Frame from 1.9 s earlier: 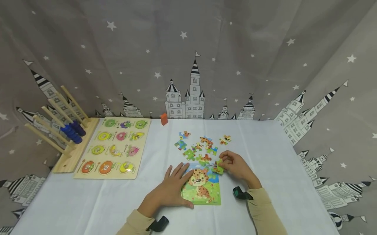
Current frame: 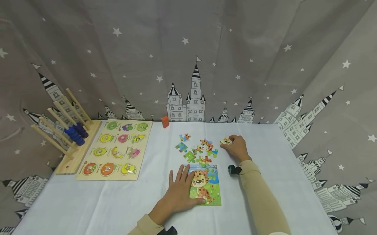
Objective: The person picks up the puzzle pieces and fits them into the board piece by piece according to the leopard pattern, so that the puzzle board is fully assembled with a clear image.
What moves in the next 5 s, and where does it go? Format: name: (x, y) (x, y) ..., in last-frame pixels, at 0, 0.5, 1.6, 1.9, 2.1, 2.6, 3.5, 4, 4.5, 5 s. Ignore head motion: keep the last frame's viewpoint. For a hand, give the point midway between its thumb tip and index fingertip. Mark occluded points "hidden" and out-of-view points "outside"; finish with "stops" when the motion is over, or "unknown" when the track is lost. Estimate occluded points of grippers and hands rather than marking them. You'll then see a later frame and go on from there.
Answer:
leopard face puzzle piece: (226, 141) (226, 142) (199, 174) (199, 175) (200, 180) stops
blue and green puzzle piece with orange patch: (212, 153) (212, 153) (212, 153) (212, 153) (212, 153) (215, 152) (212, 179) (212, 180) (211, 181) (212, 178)
right hand: (219, 141) (220, 141) (189, 173) (190, 176) (195, 166) (207, 152) (202, 179) (202, 180) (201, 181) (203, 176)

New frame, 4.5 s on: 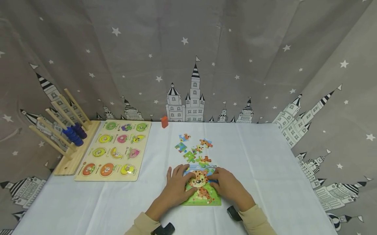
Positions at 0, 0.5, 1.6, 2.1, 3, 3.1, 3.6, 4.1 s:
orange leopard body puzzle piece: (204, 161) (204, 161) (202, 192) stops
spotted leopard ear puzzle piece: (206, 143) (206, 143) (206, 143) (206, 143) (206, 144) (205, 143) (204, 153) (201, 170)
right hand: (201, 181) (203, 175) (196, 190) (194, 193) (203, 144) (201, 142) (200, 150) (192, 168)

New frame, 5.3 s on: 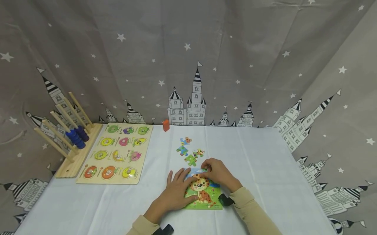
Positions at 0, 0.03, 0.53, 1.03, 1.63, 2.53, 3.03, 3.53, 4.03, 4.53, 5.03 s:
leopard cheek and grass puzzle piece: (199, 153) (199, 153) (200, 153) (209, 161) (211, 168) (195, 181) (191, 185) stops
right hand: (194, 171) (194, 169) (193, 153) (200, 160) (202, 168) (191, 181) (185, 184) (190, 184) (191, 181) (182, 159) (190, 157)

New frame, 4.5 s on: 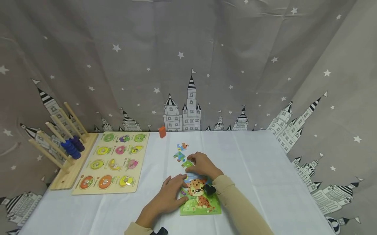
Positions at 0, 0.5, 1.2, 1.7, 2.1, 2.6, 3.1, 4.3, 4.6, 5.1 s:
green puzzle piece: (188, 164) (195, 164) (209, 177) (209, 178) stops
blue and green corner puzzle piece: (179, 156) (179, 156) (179, 156) (179, 156) (179, 156) (179, 156) (179, 156) (180, 156) (185, 158) (190, 158)
right hand: (180, 164) (187, 161) (202, 177) (201, 179) (201, 180) (202, 179) (189, 162) (172, 158) (177, 160) (183, 157)

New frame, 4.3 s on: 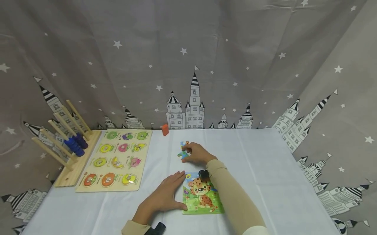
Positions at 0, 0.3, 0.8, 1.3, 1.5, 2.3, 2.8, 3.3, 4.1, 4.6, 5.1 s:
blue and green corner puzzle piece: (183, 155) (188, 157) (193, 157) (202, 162) (202, 164) (206, 166) (217, 171) (232, 170) stops
right hand: (175, 156) (180, 159) (185, 156) (196, 159) (196, 161) (200, 163) (210, 165) (219, 169) (207, 178) (208, 175) (206, 178)

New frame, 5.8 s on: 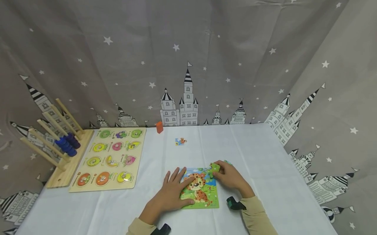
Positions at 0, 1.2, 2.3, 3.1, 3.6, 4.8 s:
green puzzle piece: (214, 168) hidden (187, 195) (186, 201) stops
left hand: (187, 188) (187, 188) (177, 193) (176, 191) (178, 190) (180, 190)
right hand: (205, 170) (206, 175) (178, 191) (189, 185) (198, 186) (204, 183)

